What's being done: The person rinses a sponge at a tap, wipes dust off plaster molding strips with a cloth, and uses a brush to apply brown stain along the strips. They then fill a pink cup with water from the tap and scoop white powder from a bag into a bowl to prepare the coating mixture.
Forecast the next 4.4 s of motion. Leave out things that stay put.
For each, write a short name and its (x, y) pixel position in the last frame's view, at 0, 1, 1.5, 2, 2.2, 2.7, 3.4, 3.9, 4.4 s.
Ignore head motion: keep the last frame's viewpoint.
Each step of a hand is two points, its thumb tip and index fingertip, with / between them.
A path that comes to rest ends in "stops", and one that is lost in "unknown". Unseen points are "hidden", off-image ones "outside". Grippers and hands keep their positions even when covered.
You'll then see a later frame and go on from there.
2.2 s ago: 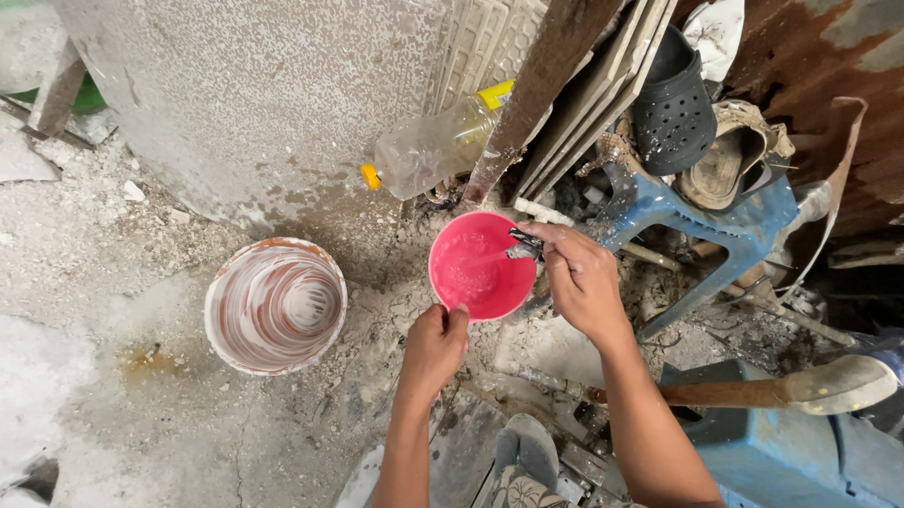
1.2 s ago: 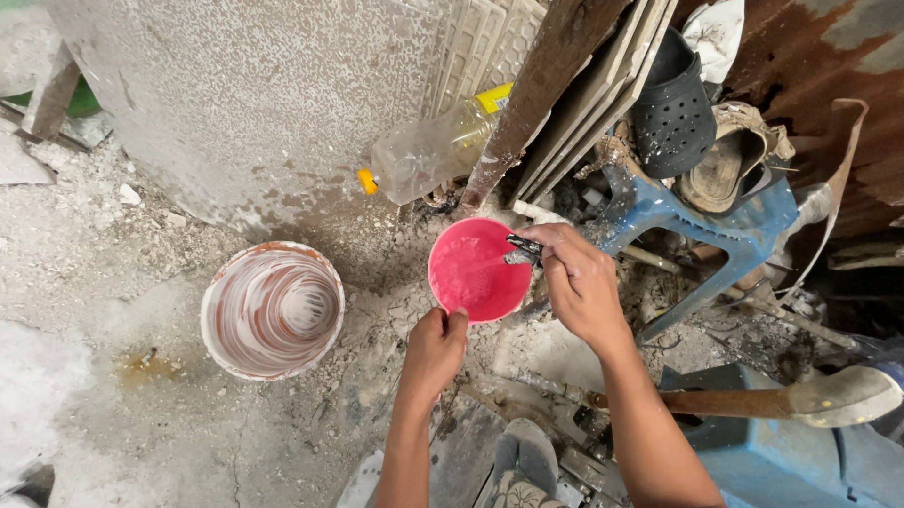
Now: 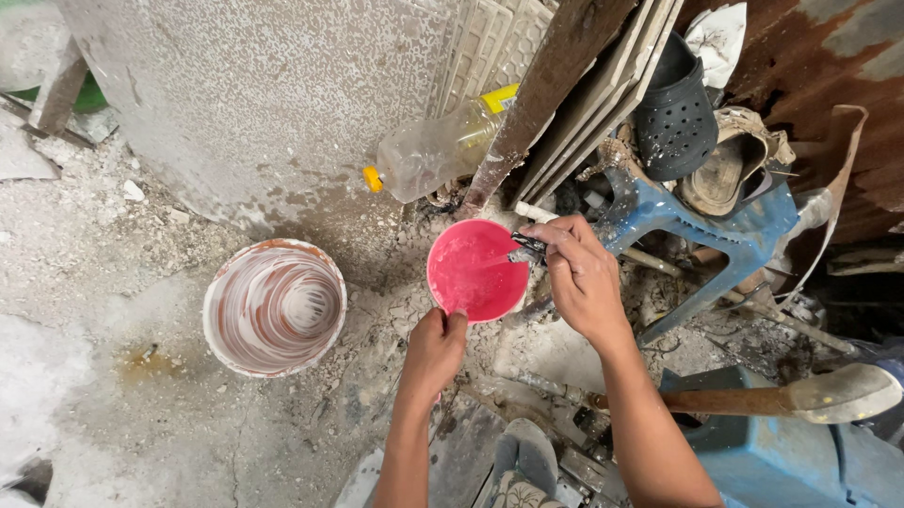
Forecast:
right hand: (560, 249)/(529, 232) (558, 253)/(527, 234) (557, 254)/(527, 235) (559, 254)/(527, 234) (558, 254)/(529, 235) (561, 254)/(529, 235) (557, 246)/(558, 241) (569, 240)/(574, 246) (561, 252)/(533, 235)

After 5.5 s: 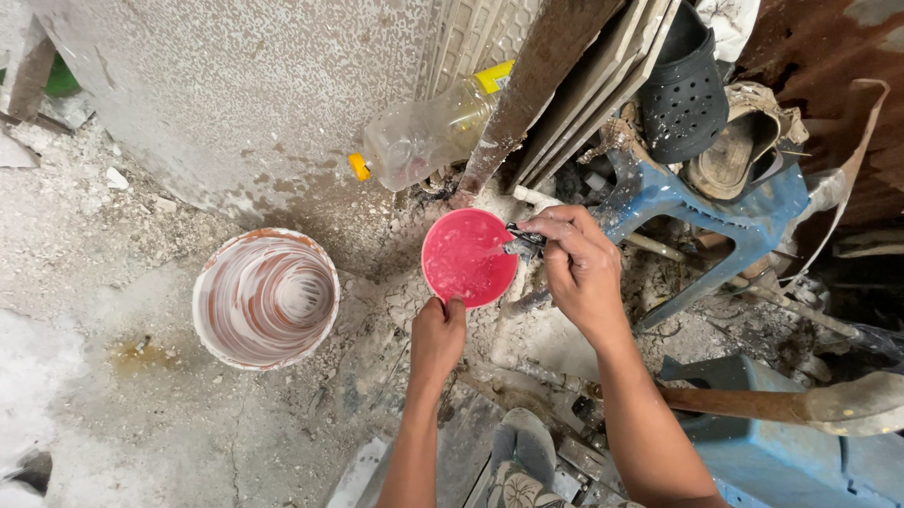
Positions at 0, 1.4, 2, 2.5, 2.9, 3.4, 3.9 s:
black metal tap handle: (525, 236) (524, 235) (524, 236) (524, 237) (525, 239) (531, 244) (552, 249)
left hand: (456, 296)/(456, 314) (455, 299)/(457, 318) (456, 299)/(455, 319) (457, 301)/(455, 319) (458, 301)/(455, 319) (457, 302)/(457, 317) (437, 305)/(442, 320)
right hand: (559, 242)/(527, 223) (556, 241)/(525, 224) (557, 242)/(525, 224) (559, 242)/(525, 227) (560, 243)/(528, 230) (560, 261)/(531, 265) (590, 259)/(570, 283)

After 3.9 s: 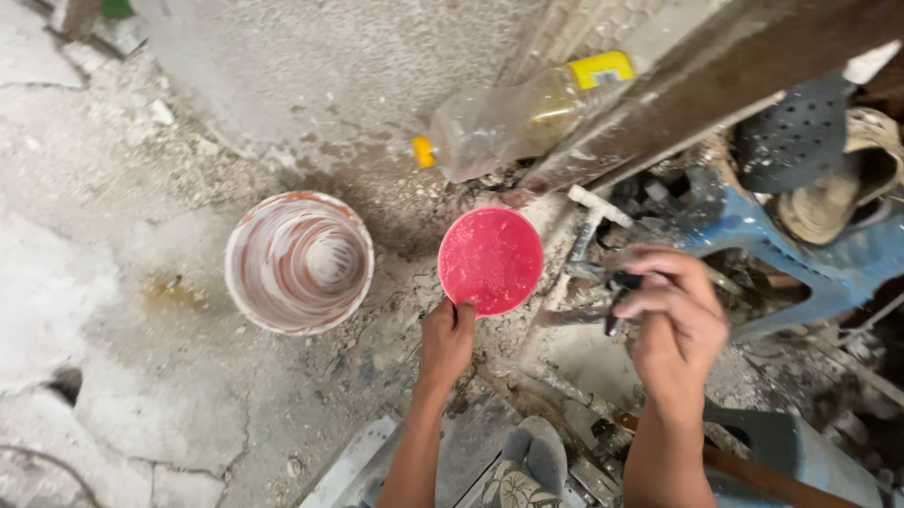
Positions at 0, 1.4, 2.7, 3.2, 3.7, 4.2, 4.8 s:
pink plastic cup with handle: (490, 261) (238, 326) (328, 232) (524, 262) (532, 258) (527, 256) (521, 255)
black metal tap handle: (621, 286) (621, 286) (621, 286) (592, 275) (596, 263) (596, 259) (592, 256)
left hand: (467, 297)/(469, 312) (280, 361)/(273, 373) (351, 290)/(341, 293) (505, 316)/(491, 316) (513, 311)/(501, 314) (507, 308)/(497, 310) (500, 307)/(492, 310)
right hand: (651, 292)/(624, 314) (376, 282)/(369, 282) (661, 372)/(643, 335) (591, 283)/(594, 252) (582, 255)/(594, 239) (580, 251)/(591, 233) (608, 251)/(592, 233)

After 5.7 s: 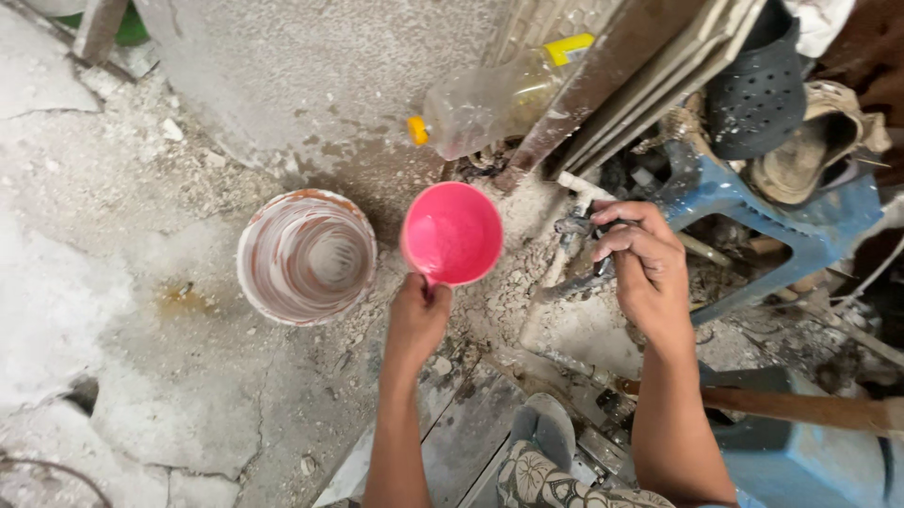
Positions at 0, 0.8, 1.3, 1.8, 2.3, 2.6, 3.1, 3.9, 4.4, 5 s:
pink plastic cup with handle: (452, 234) (270, 259) outside outside outside outside outside outside outside hidden
orange plaster-coated bucket: (307, 257) (307, 257) (307, 257) (307, 257) (300, 255) (281, 272) (315, 499) hidden hidden hidden
left hand: (441, 281)/(436, 288) (319, 313)/(305, 304) (384, 76)/(399, 35) outside (241, 256)/(273, 261) (255, 255)/(283, 280) (248, 505)/(292, 506) unknown
right hand: (622, 241)/(598, 251) (475, 281)/(463, 283) (494, 299)/(484, 284) (482, 293)/(467, 286) (334, 198)/(347, 195) (300, 204)/(335, 212) (420, 300)/(443, 318) unknown

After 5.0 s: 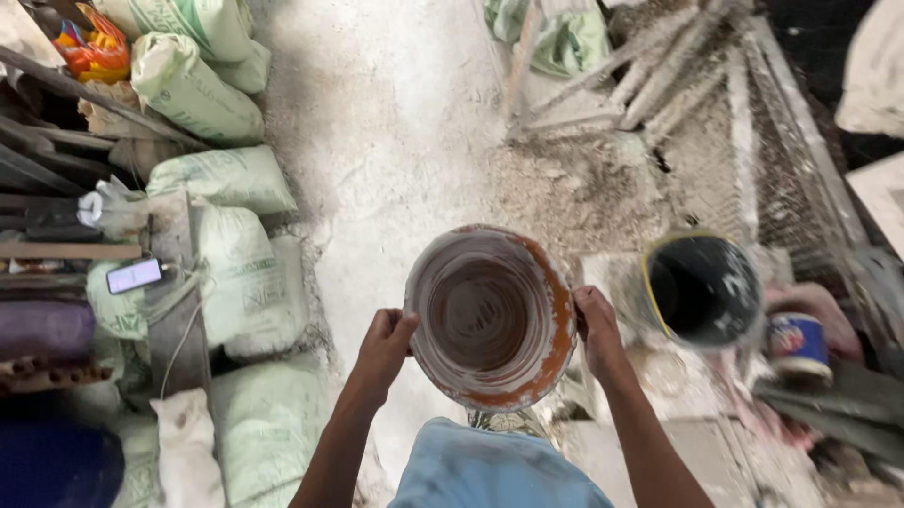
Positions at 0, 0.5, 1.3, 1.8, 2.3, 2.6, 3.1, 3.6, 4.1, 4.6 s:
orange plaster-coated bucket: (489, 317) (401, 89) outside outside outside outside outside outside outside outside
left hand: (412, 315)/(412, 320) (331, 114)/(342, 126) outside outside outside outside outside outside outside outside
right hand: (581, 292)/(570, 300) (484, 74)/(476, 84) outside outside outside outside outside outside outside outside

